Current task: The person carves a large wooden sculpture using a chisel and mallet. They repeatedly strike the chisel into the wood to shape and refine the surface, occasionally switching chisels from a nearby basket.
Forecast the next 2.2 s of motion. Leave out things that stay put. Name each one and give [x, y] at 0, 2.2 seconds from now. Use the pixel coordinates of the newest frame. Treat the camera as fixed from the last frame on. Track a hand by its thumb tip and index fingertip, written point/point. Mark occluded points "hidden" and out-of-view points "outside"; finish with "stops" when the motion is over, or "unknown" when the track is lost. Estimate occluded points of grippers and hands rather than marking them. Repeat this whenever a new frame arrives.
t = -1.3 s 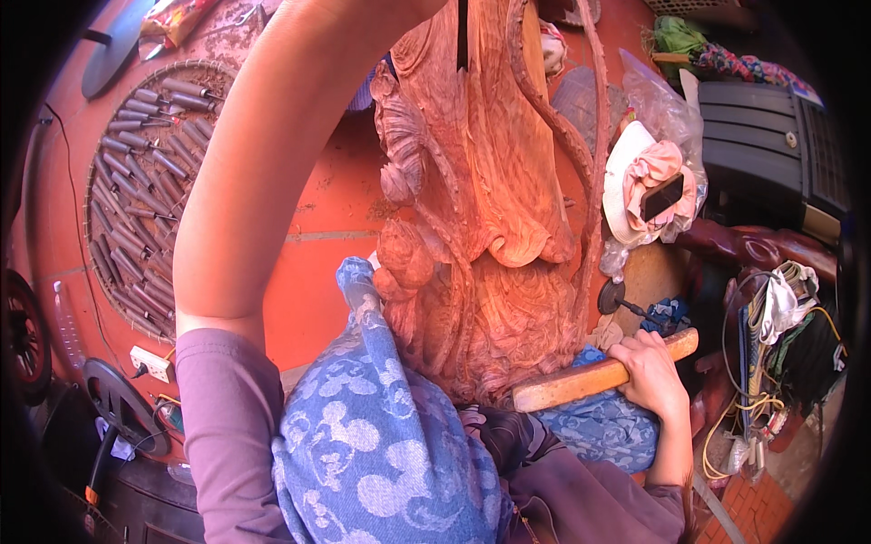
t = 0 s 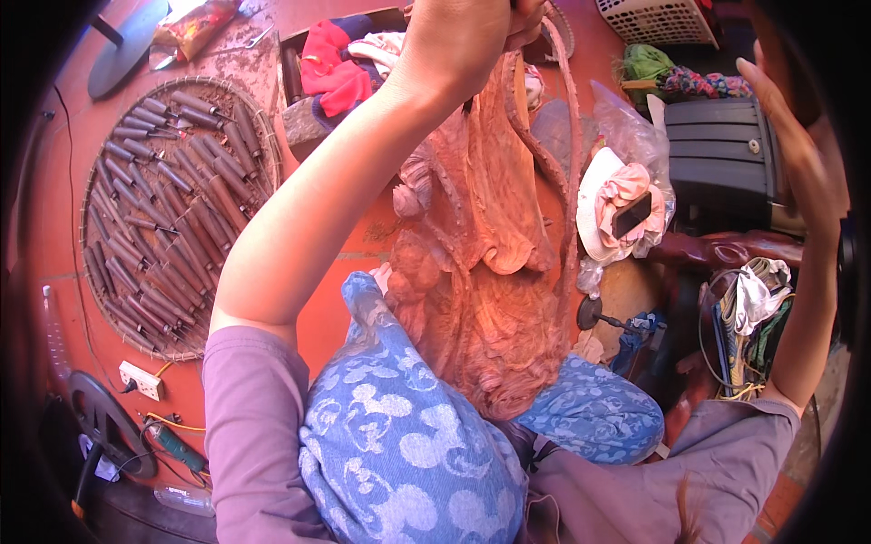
wood-handled chisel: [509, 7] [488, 9]
right hand: [766, 86]/[752, 36] [714, 16]/outside

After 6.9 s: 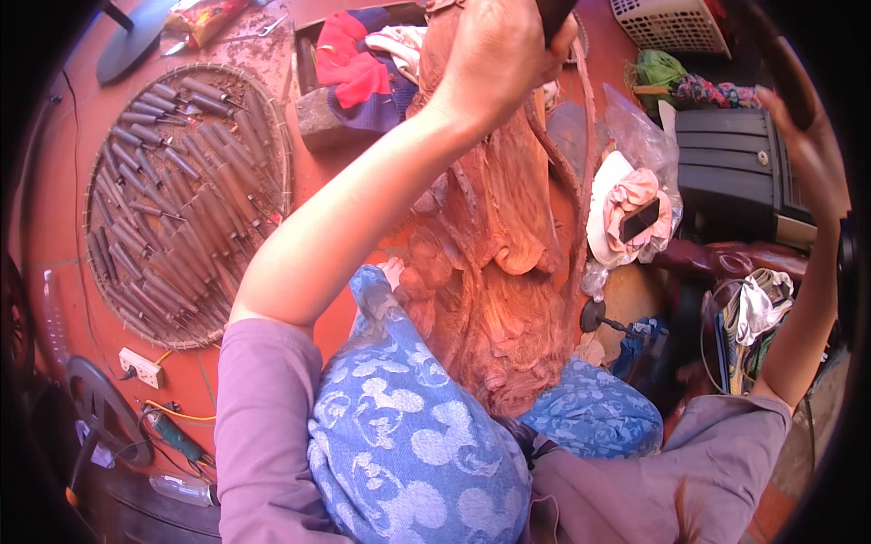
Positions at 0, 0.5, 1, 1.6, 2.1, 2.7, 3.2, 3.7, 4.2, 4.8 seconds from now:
wooden mallet: hidden [747, 78] [718, 77] [675, 369] [630, 375] [626, 368] [631, 374] [633, 361] [629, 365] [608, 356]
wood-handled chisel: [551, 16] [535, 21] [532, 22] [577, 260] [528, 297] [525, 291] [534, 279] [530, 272] [527, 268] [517, 264]
left hand: [547, 18]/outside [537, 34]/outside outside/[518, 51] [563, 292]/[567, 249] [612, 374]/[584, 352] [614, 361]/[573, 344] [634, 330]/[587, 330] [624, 324]/[582, 325] [619, 321]/[576, 321] [607, 332]/[564, 326]

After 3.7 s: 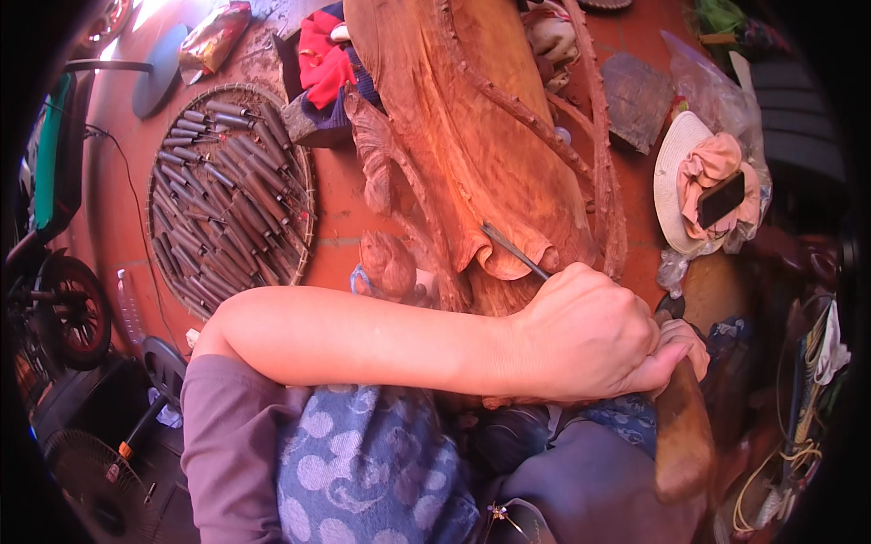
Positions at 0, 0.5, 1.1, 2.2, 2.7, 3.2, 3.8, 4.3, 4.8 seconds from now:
wooden mallet: [679, 401] [682, 399] [657, 384] [681, 404] [673, 392] [661, 384] [669, 397] [665, 393] [662, 383]
wood-handled chisel: [543, 275] [541, 269] [529, 264] [544, 272] [533, 265] [528, 262] [527, 263] [523, 261] [514, 249]
left hand: [662, 360]/[607, 351] [656, 355]/[601, 344] [637, 367]/[584, 348] [669, 346]/[616, 348] [649, 349]/[607, 344] [641, 355]/[599, 350] [631, 362]/[585, 349] [627, 364]/[576, 348] [612, 363]/[561, 343]
right hand: [635, 354]/[666, 355] [644, 340]/[663, 347] [636, 330]/[661, 341] [633, 347]/[659, 353] [642, 344]/[659, 357] [633, 338]/[653, 356] [638, 333]/[663, 342] [641, 327]/[666, 335] [648, 327]/[672, 339]

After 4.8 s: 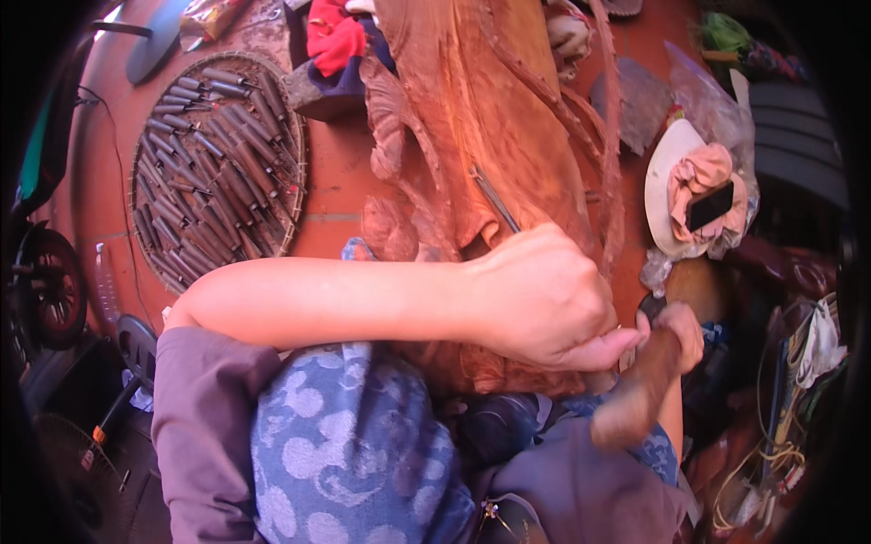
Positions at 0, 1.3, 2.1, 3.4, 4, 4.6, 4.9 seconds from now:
wooden mallet: [649, 374] [634, 388] [606, 352] [644, 389] [639, 385] [666, 389] [662, 402]
wood-handled chisel: [517, 230] [501, 217] [496, 190] [537, 248] [514, 249] [552, 288] [551, 269]
left hand: [610, 347]/[560, 326] [584, 343]/[531, 315] [563, 343]/[514, 303] [646, 333]/[596, 328] [617, 344]/[571, 334] [638, 389]/[598, 357] [658, 351]/[606, 341]
right hand: [636, 319]/[660, 331] [633, 317]/[654, 336] [625, 308]/[646, 320] [630, 326]/[643, 334] [604, 337]/[633, 339] [621, 333]/[650, 335] [628, 332]/[647, 337]

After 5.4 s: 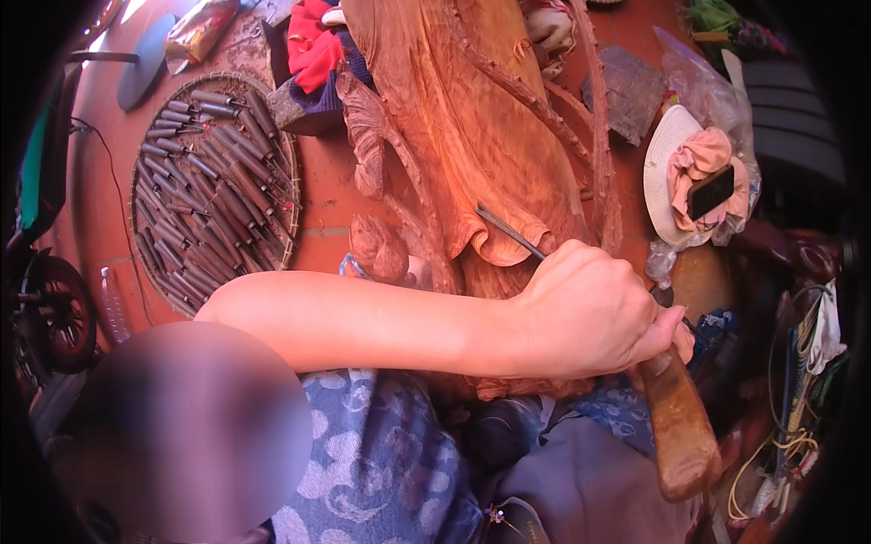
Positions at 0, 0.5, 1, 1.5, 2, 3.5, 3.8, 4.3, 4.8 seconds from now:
wooden mallet: [672, 401] [671, 394] [659, 390] [651, 386] [644, 386] [648, 390] [642, 379] [647, 393] [638, 399]
wood-handled chisel: [540, 256] [527, 250] [516, 246] [507, 239] [497, 231] [484, 214] [474, 212] [480, 203] [477, 192]
left hand: [668, 325]/[604, 327] [648, 330]/[601, 334] [634, 342]/[576, 334] unknown
right hand: [613, 329]/[634, 332] [618, 333]/[649, 336] [623, 325]/[653, 329] [622, 316]/[653, 323] [624, 314]/[655, 324] [625, 314]/[657, 326] [621, 309]/[656, 320] [625, 311]/[659, 322] [624, 322]/[658, 333]

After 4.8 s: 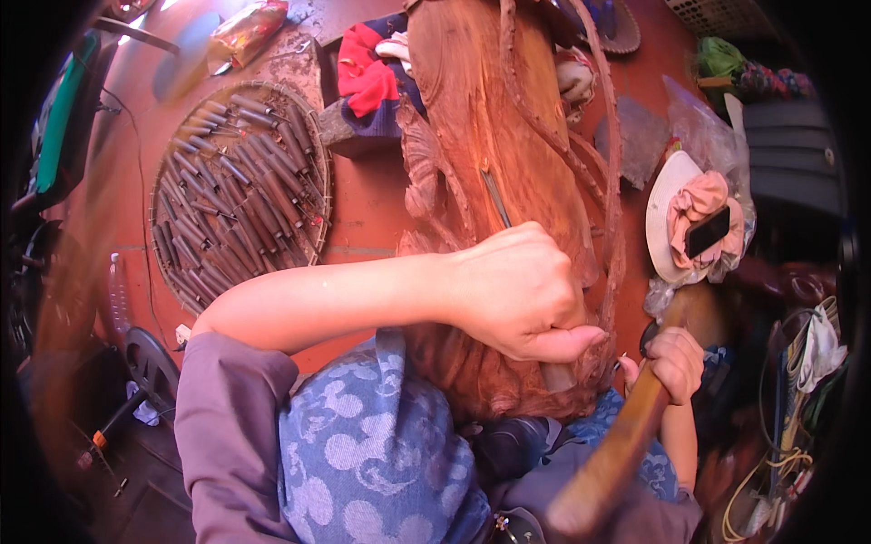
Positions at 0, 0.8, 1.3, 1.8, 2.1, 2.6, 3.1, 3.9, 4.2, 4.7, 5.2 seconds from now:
wooden mallet: [637, 415] [640, 400] [637, 394] [632, 381] [634, 392] [643, 416] [638, 421] [640, 399] [644, 405] [637, 396] [636, 388]
wood-handled chisel: [508, 224] [508, 214] [508, 211] [502, 201] [539, 254] [547, 310] [542, 282] [531, 265] [527, 265] [521, 250] [522, 240]
left hand: [581, 340]/[524, 317] [590, 331]/[530, 307] [581, 333]/[524, 309] [570, 323]/[520, 301] [584, 389]/[540, 350] [618, 414]/[566, 387] [632, 368]/[579, 364] [620, 359]/[565, 353] [612, 364]/[558, 355] [607, 351]/[548, 339] [604, 346]/[544, 330]
right hand: [624, 346]/[655, 355] [631, 331]/[658, 342] [633, 330]/[660, 341] [632, 314]/[656, 324] [620, 337]/[652, 340] [613, 364]/[651, 364] [622, 360]/[648, 356] [626, 344]/[649, 351] [615, 352]/[650, 353] [617, 342]/[650, 346] [619, 336]/[656, 338]

